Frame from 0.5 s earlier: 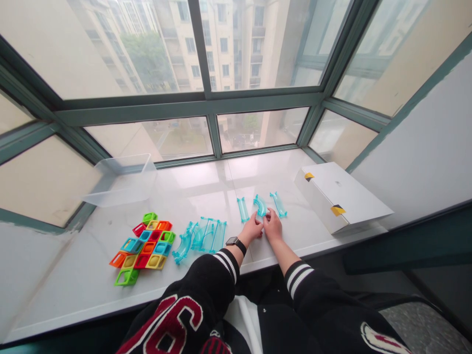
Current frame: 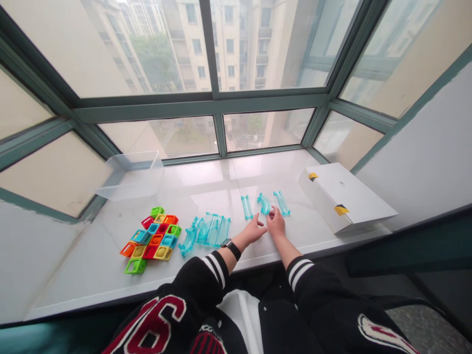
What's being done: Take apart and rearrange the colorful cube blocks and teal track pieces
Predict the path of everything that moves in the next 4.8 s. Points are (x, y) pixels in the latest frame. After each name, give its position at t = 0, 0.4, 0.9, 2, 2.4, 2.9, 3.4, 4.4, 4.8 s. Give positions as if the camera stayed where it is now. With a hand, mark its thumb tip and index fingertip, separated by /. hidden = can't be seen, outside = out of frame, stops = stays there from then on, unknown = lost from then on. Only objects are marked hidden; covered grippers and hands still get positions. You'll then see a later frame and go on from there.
teal S-shaped track piece: (193, 232) (193, 232) (193, 232) (186, 227) (202, 227) (226, 228) (239, 225) (281, 199) (280, 199)
left hand: (268, 229)/(260, 213) (200, 242)/(201, 233) (186, 253)/(182, 244) (190, 241)/(182, 230) (204, 247)/(199, 233) (229, 249)/(224, 230) (240, 260)/(242, 239) (247, 254)/(256, 249) (247, 255)/(256, 249)
right hand: (269, 215)/(270, 207) (272, 220)/(275, 211) (272, 233)/(274, 224) (269, 234)/(269, 225) (267, 233)/(267, 226) (229, 251)/(223, 239) (246, 239)/(243, 229) (283, 205)/(284, 198) (281, 205)/(281, 199)

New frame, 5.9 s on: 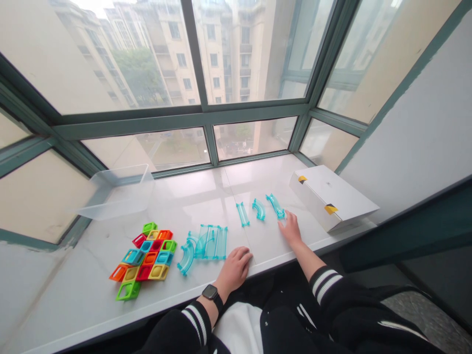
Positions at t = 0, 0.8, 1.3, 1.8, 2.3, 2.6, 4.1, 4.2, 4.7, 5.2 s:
teal curved track piece: (187, 257) (187, 257) (187, 257) (183, 258) (184, 250) (200, 244) (257, 210) stops
left hand: (247, 263)/(256, 256) (223, 258)/(228, 249) (187, 270)/(184, 255) (187, 267)/(181, 256) (185, 261)/(176, 250) (202, 259)/(196, 249) (264, 230)/(259, 214) (263, 226)/(258, 212) stops
right hand: (280, 222)/(284, 211) (277, 241)/(275, 234) (277, 241)/(276, 234) (277, 241)/(276, 234) (277, 240)/(276, 234) (264, 243)/(260, 235) (266, 219)/(264, 218) stops

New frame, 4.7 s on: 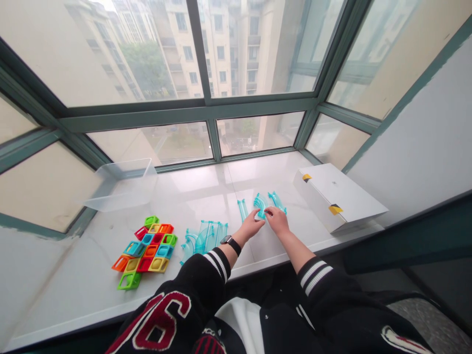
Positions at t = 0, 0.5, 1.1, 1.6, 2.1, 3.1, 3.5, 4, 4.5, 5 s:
teal straight track piece: (202, 236) (202, 236) (202, 236) (202, 236) (202, 236) (202, 236) (202, 239) (199, 245) (199, 245) (197, 240)
left hand: (264, 223)/(260, 210) (265, 224)/(260, 210) (264, 224)/(259, 211) (261, 224)/(260, 212) (196, 243)/(194, 239) (198, 251)/(196, 246) (195, 251)/(195, 253) (191, 260)/(193, 259) (195, 257)/(193, 257) (197, 255)/(196, 256)
right hand: (267, 213)/(264, 213) (266, 214)/(263, 213) (267, 214)/(263, 212) (267, 214)/(262, 211) (265, 241)/(260, 237) (264, 245)/(258, 243) (264, 245)/(258, 243) (264, 244)/(258, 243) (264, 244)/(259, 243) (245, 258)/(239, 247)

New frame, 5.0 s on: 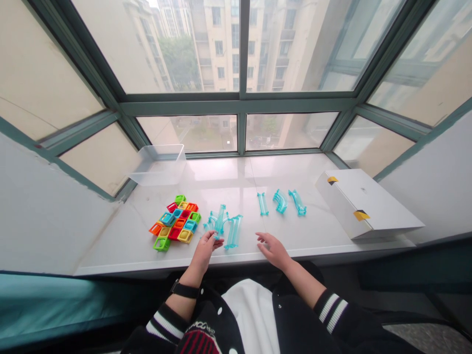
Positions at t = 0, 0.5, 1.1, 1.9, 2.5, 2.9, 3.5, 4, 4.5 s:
teal straight track piece: (221, 220) (223, 223) (244, 227) (263, 201) stops
left hand: (219, 233)/(217, 234) (227, 238)/(224, 238) (241, 235)/(240, 235) (266, 221)/(265, 210) stops
right hand: (261, 244)/(256, 234) (247, 252)/(241, 240) (247, 241)/(241, 234) (271, 213)/(267, 209) (269, 212)/(265, 209) (269, 213)/(264, 209) stops

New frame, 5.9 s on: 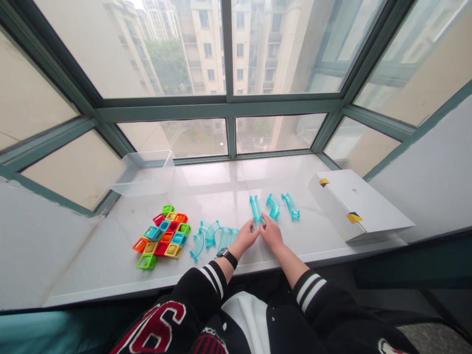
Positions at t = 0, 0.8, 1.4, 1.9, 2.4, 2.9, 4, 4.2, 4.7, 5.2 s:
teal straight track piece: (233, 236) (233, 236) (233, 236) (231, 247) (238, 243) (249, 240) (248, 248) (252, 243) (250, 228) (256, 207)
left hand: (260, 231)/(255, 217) (261, 231)/(255, 217) (215, 250)/(215, 241) (225, 267)/(230, 253) (227, 263)/(234, 252) (227, 265)/(234, 252) (226, 264)/(233, 252) (225, 263)/(233, 252) (251, 256)/(254, 240) (257, 227)/(256, 214)
right hand: (262, 226)/(261, 213) (261, 226)/(262, 214) (266, 243)/(263, 232) (231, 265)/(227, 258) (246, 257)/(238, 255) (260, 251)/(256, 248) (261, 251)/(258, 251) (263, 248)/(259, 248) (259, 240)/(257, 239) (261, 216)/(260, 217)

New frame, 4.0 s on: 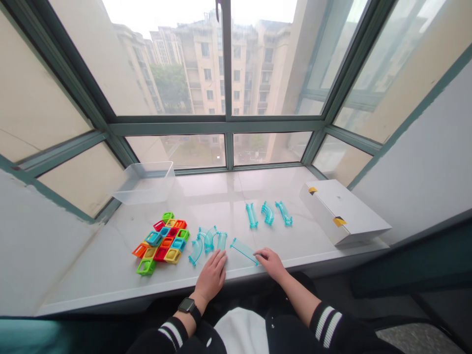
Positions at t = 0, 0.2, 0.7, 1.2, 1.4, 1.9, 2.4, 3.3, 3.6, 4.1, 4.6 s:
teal straight track piece: (245, 252) (248, 247) (246, 232) (251, 213) stops
left hand: (223, 268)/(230, 257) (222, 268)/(230, 256) (247, 258)/(250, 244) (253, 231)/(252, 220) (255, 228)/(252, 217) (256, 228)/(252, 217) (255, 229)/(253, 218) (256, 234)/(250, 221) (256, 234)/(250, 221) (251, 240)/(248, 225) (245, 259)/(249, 247)
right hand: (257, 256)/(254, 256) (259, 252)/(255, 253) (255, 244)/(253, 243) (257, 221)/(255, 222) (258, 219)/(257, 220) (258, 217)/(257, 219) (259, 219)/(257, 221) (258, 222)/(257, 225) (258, 223)/(256, 226) (261, 228)/(258, 224) (269, 233)/(268, 228)

